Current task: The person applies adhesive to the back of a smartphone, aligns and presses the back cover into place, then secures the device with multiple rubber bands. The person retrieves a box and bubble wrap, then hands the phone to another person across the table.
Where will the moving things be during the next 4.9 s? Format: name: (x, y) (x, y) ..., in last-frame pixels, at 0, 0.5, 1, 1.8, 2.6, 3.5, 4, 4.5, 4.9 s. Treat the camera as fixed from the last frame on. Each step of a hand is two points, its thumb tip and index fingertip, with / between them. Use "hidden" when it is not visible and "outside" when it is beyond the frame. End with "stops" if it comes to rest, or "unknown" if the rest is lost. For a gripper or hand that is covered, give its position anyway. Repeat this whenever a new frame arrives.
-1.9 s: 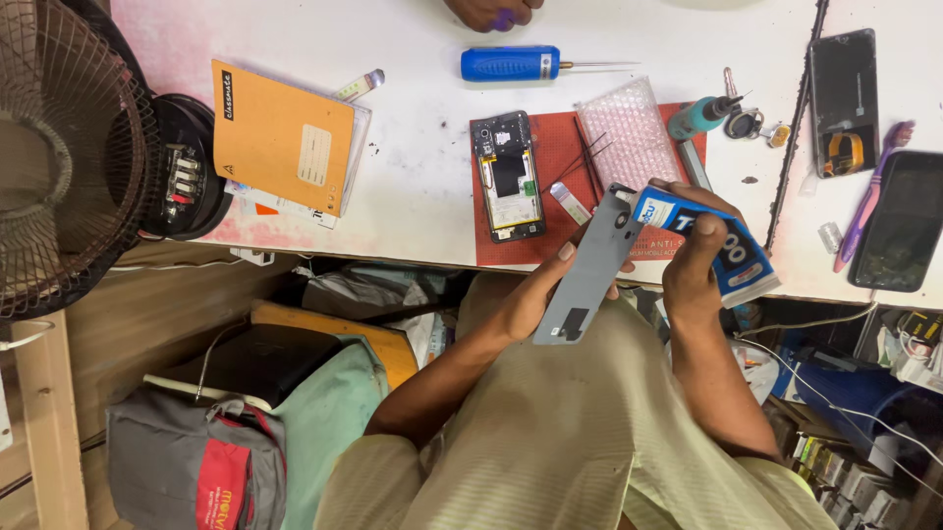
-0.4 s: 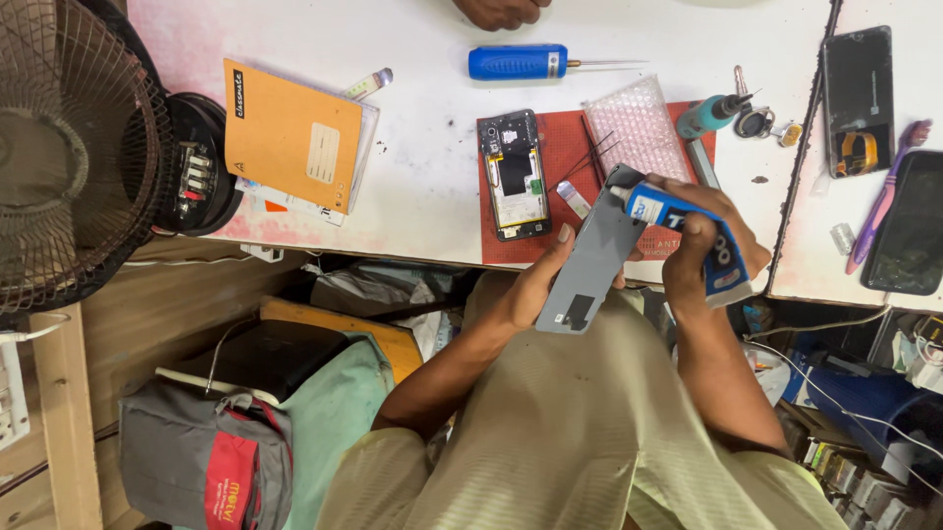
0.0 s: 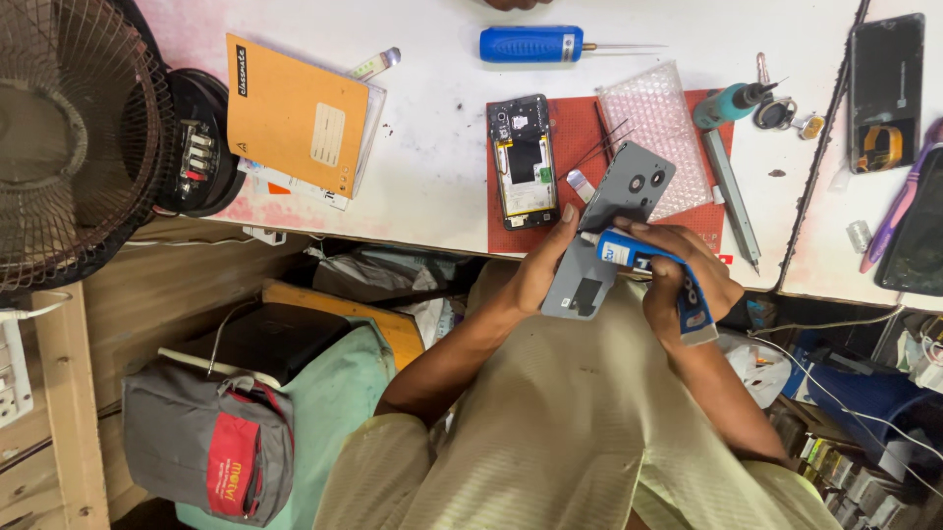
phone back cover, purple with grey inside: (609, 225) (605, 204) (599, 201) (585, 188) (569, 175) (565, 166) (572, 172) (581, 182) (587, 189)
blue T-7000 glue tube: (660, 265) (624, 292) (625, 288) (624, 305) (636, 300) (683, 286) (688, 259) (696, 234) (707, 213)
left hand: (568, 208)/(615, 237) (557, 192)/(627, 204) (553, 188)/(621, 192) (542, 175)/(612, 175) (520, 168)/(597, 150) (518, 160)/(590, 140) (522, 167)/(593, 143) (529, 173)/(601, 151) (535, 185)/(604, 178)
right hand: (657, 247)/(647, 227) (613, 281)/(612, 256) (613, 279)/(611, 256) (605, 294)/(605, 271) (622, 290)/(619, 266) (684, 263)/(676, 247) (690, 238)/(678, 223) (702, 213)/(689, 197) (714, 190)/(696, 178)

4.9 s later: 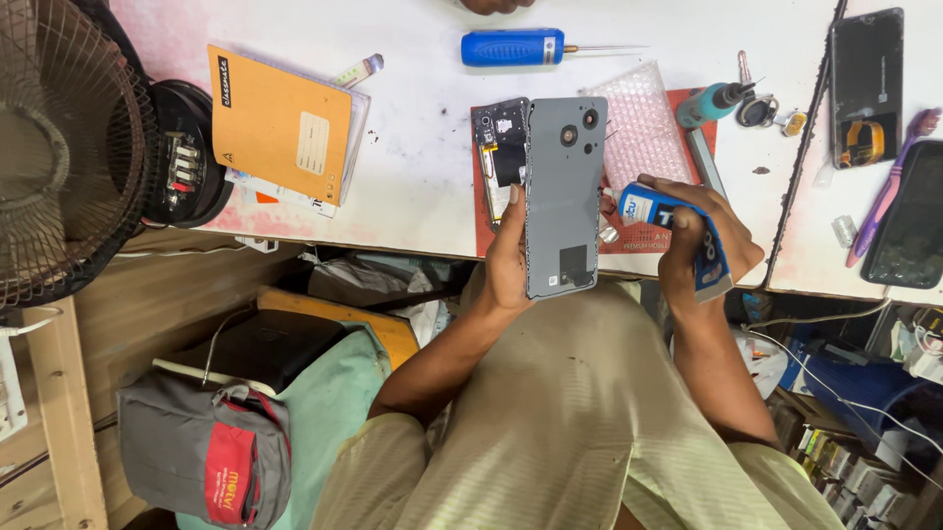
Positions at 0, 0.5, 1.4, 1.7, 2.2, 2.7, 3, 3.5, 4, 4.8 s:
phone back cover, purple with grey inside: (564, 196) (568, 208) (578, 223) (577, 221) (575, 225) (563, 223) (498, 218) (500, 239) (498, 203) (506, 204)
blue T-7000 glue tube: (679, 219) (698, 190) (713, 166) (696, 165) (666, 165) (810, 146) (681, 189) (547, 218) (554, 186) (563, 182)
left hand: (513, 193)/(581, 185) (518, 197)/(590, 181) (530, 210)/(600, 191) (533, 203)/(603, 196) (535, 213)/(600, 202) (515, 213)/(574, 192) (452, 204)/(512, 194) (467, 214)/(524, 226) (454, 188)/(515, 174) (459, 187)/(522, 167)
right hand: (684, 198)/(669, 184) (702, 161)/(683, 151) (723, 135)/(702, 120) (704, 140)/(681, 124) (673, 137)/(659, 120) (827, 122)/(781, 97) (657, 187)/(668, 166) (556, 241)/(550, 207) (699, 203)/(702, 182) (626, 236)/(637, 234)

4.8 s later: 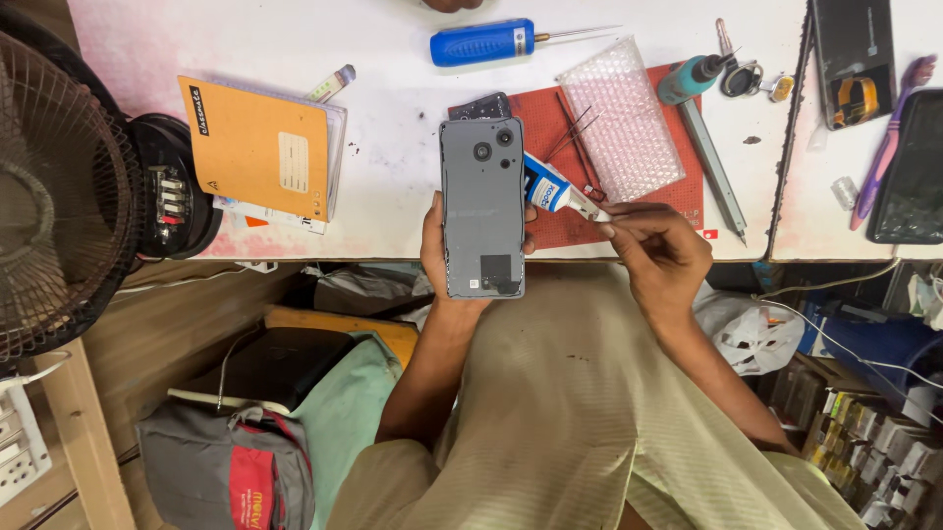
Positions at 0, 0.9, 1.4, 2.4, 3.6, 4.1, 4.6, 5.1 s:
phone back cover, purple with grey inside: (483, 209) (483, 207) (481, 208) (525, 222) (552, 230) (531, 225) (432, 146) (416, 135)
opened smartphone body: (480, 107) (480, 107) (480, 107) (480, 107) (480, 107) (480, 107) (380, 148) (362, 133)
blue T-7000 glue tube: (539, 181) (540, 181) (538, 181) (581, 192) (761, 142) stops
left hand: (434, 197)/(495, 170) (434, 195)/(495, 170) (433, 196)/(495, 171) (474, 211)/(549, 194) (493, 220)/(546, 173) (452, 209)/(501, 167) (387, 116)/(394, 102) (377, 104)/(381, 92)
right hand: (611, 228)/(622, 225) (608, 224)/(618, 221) (606, 223)/(616, 220) (613, 204)/(599, 231) (626, 233)/(556, 248) (597, 250)/(508, 245) (420, 198)/(441, 136) (405, 181)/(426, 127)

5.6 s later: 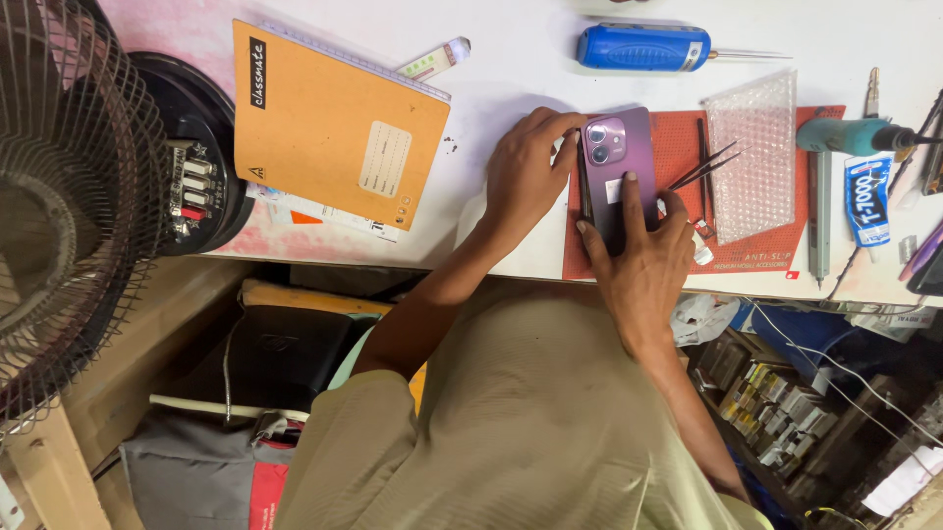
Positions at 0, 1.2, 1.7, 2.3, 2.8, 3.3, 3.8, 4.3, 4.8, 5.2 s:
phone back cover, purple with grey inside: (619, 181) (617, 179) (620, 178) (640, 172) (635, 174) (632, 172) (628, 175) stops
opened smartphone body: (584, 184) (585, 185) (614, 180) (624, 178) (620, 180) stops
left hand: (575, 135)/(581, 123) (580, 140)/(580, 121) (585, 131)/(584, 119) (604, 150)/(633, 119) (607, 157)/(631, 121) (603, 149)/(619, 123) (591, 156)/(621, 121) (589, 163)/(619, 121) (590, 165)/(625, 117) (593, 195)/(631, 121)
right hand: (582, 227)/(633, 176) (576, 227)/(625, 177) (576, 224)/(625, 174) (592, 225)/(645, 175) (596, 232)/(645, 186) (596, 237)/(614, 200) (591, 249)/(617, 214) (591, 250)/(602, 219) stops

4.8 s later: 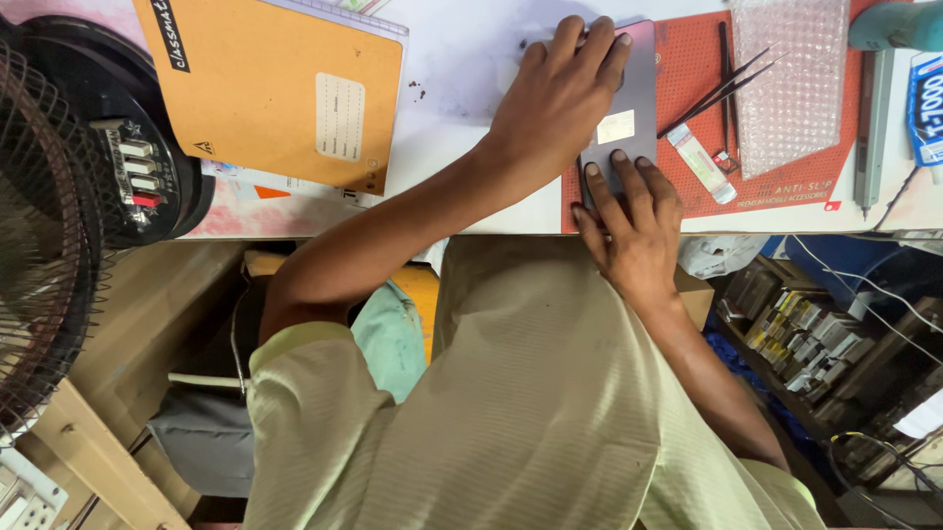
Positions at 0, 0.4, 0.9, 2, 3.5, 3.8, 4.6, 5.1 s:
phone back cover, purple with grey inside: (622, 113) (622, 119) (643, 126) (707, 150) (863, 260) (855, 264) (845, 277) (844, 291)
opened smartphone body: (619, 116) (621, 122) (641, 127) (714, 147) (870, 256) (863, 260) (853, 273) (853, 285)
left hand: (578, 102)/(617, 36) (585, 139)/(623, 41) (598, 151)/(646, 46) (700, 158)/(742, 42) (882, 284)/(832, 134) (874, 286)/(821, 138) (885, 307)/(828, 151) (868, 313)/(819, 153)
right hand: (580, 209)/(593, 170) (582, 206)/(592, 174) (649, 220)/(658, 202) (692, 213)/(739, 175) (904, 328)/(885, 290) (903, 327)/(882, 291) (850, 366)/(875, 309) (892, 350)/(892, 315)

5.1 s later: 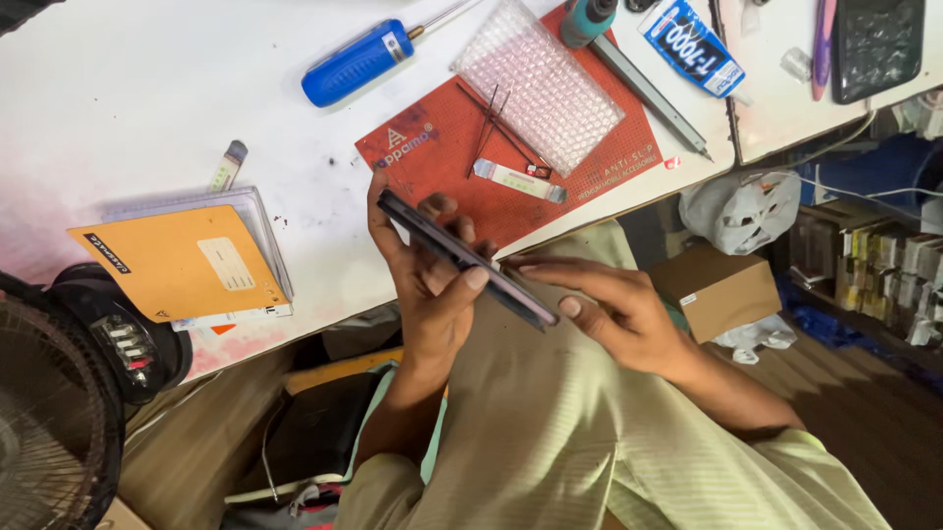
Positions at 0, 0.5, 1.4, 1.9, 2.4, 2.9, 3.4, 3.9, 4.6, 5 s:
phone back cover, purple with grey inside: (464, 265) (403, 292) (383, 278) (381, 280) (379, 276) (395, 274) (421, 265) (410, 251) (425, 258) (460, 304)
opened smartphone body: (469, 258) (407, 284) (394, 266) (392, 269) (391, 266) (401, 263) (426, 255) (413, 243) (429, 245) (461, 289)
black tweezers: (486, 130) (473, 117) (584, 304) (579, 307) (590, 304) (676, 312) (565, 292) (557, 286) (564, 269) (592, 273)
left hand: (484, 275)/(377, 184) (420, 298)/(298, 225) (421, 281)/(291, 227) (424, 281)/(289, 229) (420, 279)/(289, 227) (424, 278)/(296, 217) (440, 269)/(319, 225) (435, 250)/(316, 215) (442, 257)/(334, 234) (429, 306)/(413, 278)
right hand: (574, 292)/(543, 265) (481, 165)/(460, 146) (506, 312)/(519, 300) (508, 313)/(518, 306) (523, 309)/(529, 305) (567, 335)/(582, 308) (499, 290)/(504, 267) (489, 283)/(491, 254) (501, 270)/(501, 249) (536, 291)/(530, 269)

